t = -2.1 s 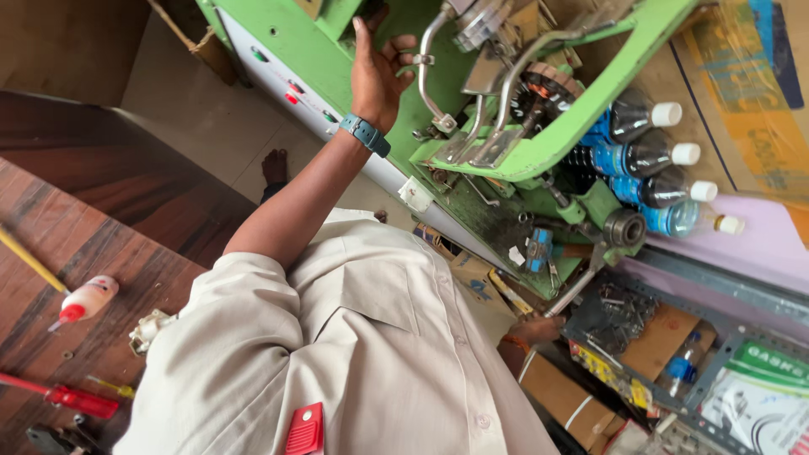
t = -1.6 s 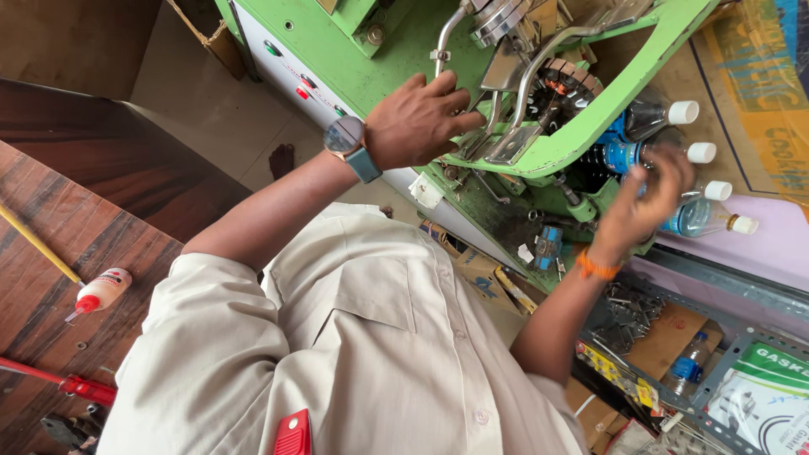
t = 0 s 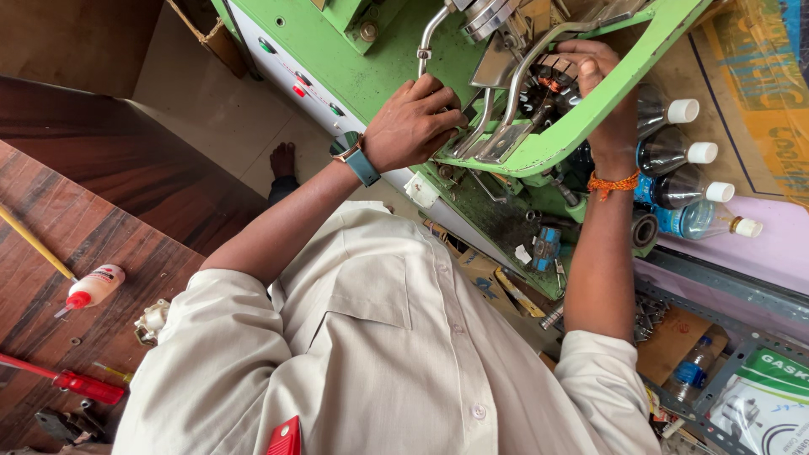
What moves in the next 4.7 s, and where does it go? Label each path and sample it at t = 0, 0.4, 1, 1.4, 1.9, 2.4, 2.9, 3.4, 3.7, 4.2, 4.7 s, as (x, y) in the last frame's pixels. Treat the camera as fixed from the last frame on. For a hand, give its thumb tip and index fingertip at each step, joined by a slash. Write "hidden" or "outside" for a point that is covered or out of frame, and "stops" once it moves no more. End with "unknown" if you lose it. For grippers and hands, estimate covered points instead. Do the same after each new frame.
round slotted stator with copper windings: (559, 83) (550, 82) (556, 72) (550, 68) (541, 69) (529, 68) (530, 75) (543, 94) (534, 90) (549, 99) (549, 99)
left hand: (453, 136)/(459, 124) (452, 135)/(459, 123) (393, 107)/(401, 95) (283, 96)/(302, 89) (288, 92)/(301, 80) (305, 172)/(300, 161) (306, 175)/(304, 167) (308, 182)/(305, 175) (307, 180)/(305, 173) (301, 185)/(299, 178) (309, 176)/(308, 170)
right hand: (587, 60)/(563, 56) (582, 53)/(573, 52) (584, 54)/(571, 62) (583, 52)/(572, 63) (576, 52)/(568, 62) (558, 39)/(554, 63) (552, 48)/(542, 50) (586, 88)/(557, 60) (577, 84)/(541, 74) (542, 128)/(539, 106) (555, 131)/(548, 117)

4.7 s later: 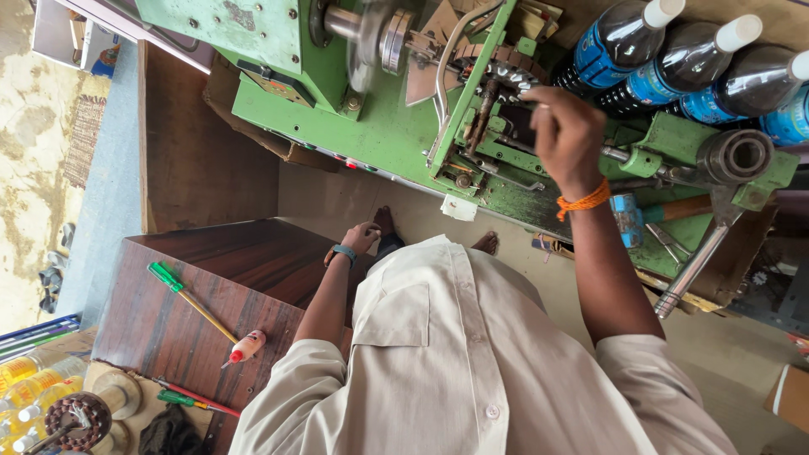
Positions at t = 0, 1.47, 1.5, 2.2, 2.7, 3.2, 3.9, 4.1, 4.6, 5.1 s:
round slotted stator with copper windings: (509, 73) (509, 73) (509, 73) (515, 66) (521, 62) (524, 60) (516, 67) (514, 67) (511, 66) (511, 79)
right hand: (546, 98)/(528, 90) (602, 21)/(569, 21) (581, 21)/(555, 26) (567, 15)/(548, 24) (580, 17)/(566, 23) (573, 23)/(563, 29) (573, 27)/(558, 28) (572, 29)/(555, 25) (569, 32)/(551, 29) (569, 32)/(558, 32)

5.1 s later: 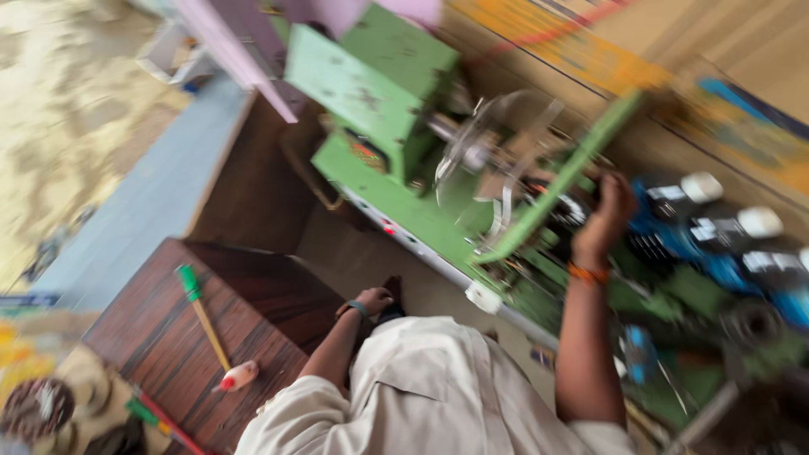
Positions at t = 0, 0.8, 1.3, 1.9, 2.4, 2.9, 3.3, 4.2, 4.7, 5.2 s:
steel ratchet lever handle: (708, 415) (708, 415) (708, 415) (708, 415) (708, 415) (708, 415) (713, 410) (715, 415) (742, 433) (802, 431)
curved metal winding flyer arm: hidden hidden hidden hidden (462, 183) (464, 159) (466, 138) (450, 179) (442, 180) (435, 181)
left hand: (401, 298)/(401, 293) (397, 290)/(398, 284) (393, 287)/(394, 282) (337, 230)/(345, 224) (326, 204)/(332, 195) (403, 186)/(408, 177) (468, 176)/(473, 169) (477, 268)/(496, 240) (466, 264)/(490, 236) (465, 258)/(489, 235)
right hand: (614, 179)/(604, 176) (622, 182)/(608, 185) (630, 180)/(619, 177) (634, 177)/(624, 170) (681, 207)/(675, 206) (753, 443)/(750, 440) (703, 431)/(699, 428) (715, 451)/(698, 441) outside outside

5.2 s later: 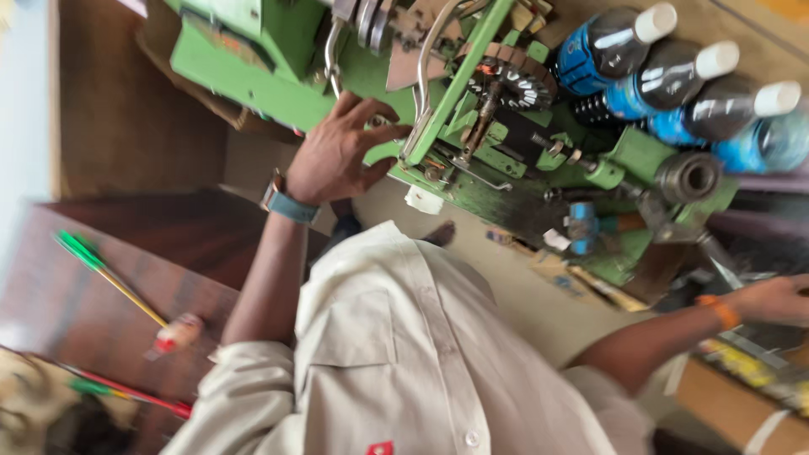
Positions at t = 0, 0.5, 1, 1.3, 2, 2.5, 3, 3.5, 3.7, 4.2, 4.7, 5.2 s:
steel ratchet lever handle: (720, 263) (698, 268) stops
round slotted stator with copper windings: (512, 78) (503, 66) (520, 74) (553, 72) (547, 70) (565, 61) (563, 52) (558, 57) (554, 62) (547, 71) (551, 56) (519, 70)
left hand: (391, 163)/(412, 130) (401, 148)/(422, 124) (416, 107)/(420, 80) (509, 62)/(500, 20) (519, 73)/(479, 8) (532, 56)/(510, 6) (527, 70)/(524, 47) (519, 66)/(506, 38) (511, 68)/(508, 43) (500, 76)/(497, 56) (498, 57)/(503, 63) (474, 75)/(486, 70)
right hand: outside (493, 52)/(495, 33) (531, 57)/(532, 33) (526, 58)/(540, 28) (539, 57)/(544, 29) (552, 63)/(560, 25) (568, 54)/(569, 14) (542, 50)/(548, 15) (542, 53)/(544, 22) (552, 52)/(550, 27) (564, 55)/(558, 36) (568, 62)/(574, 22)

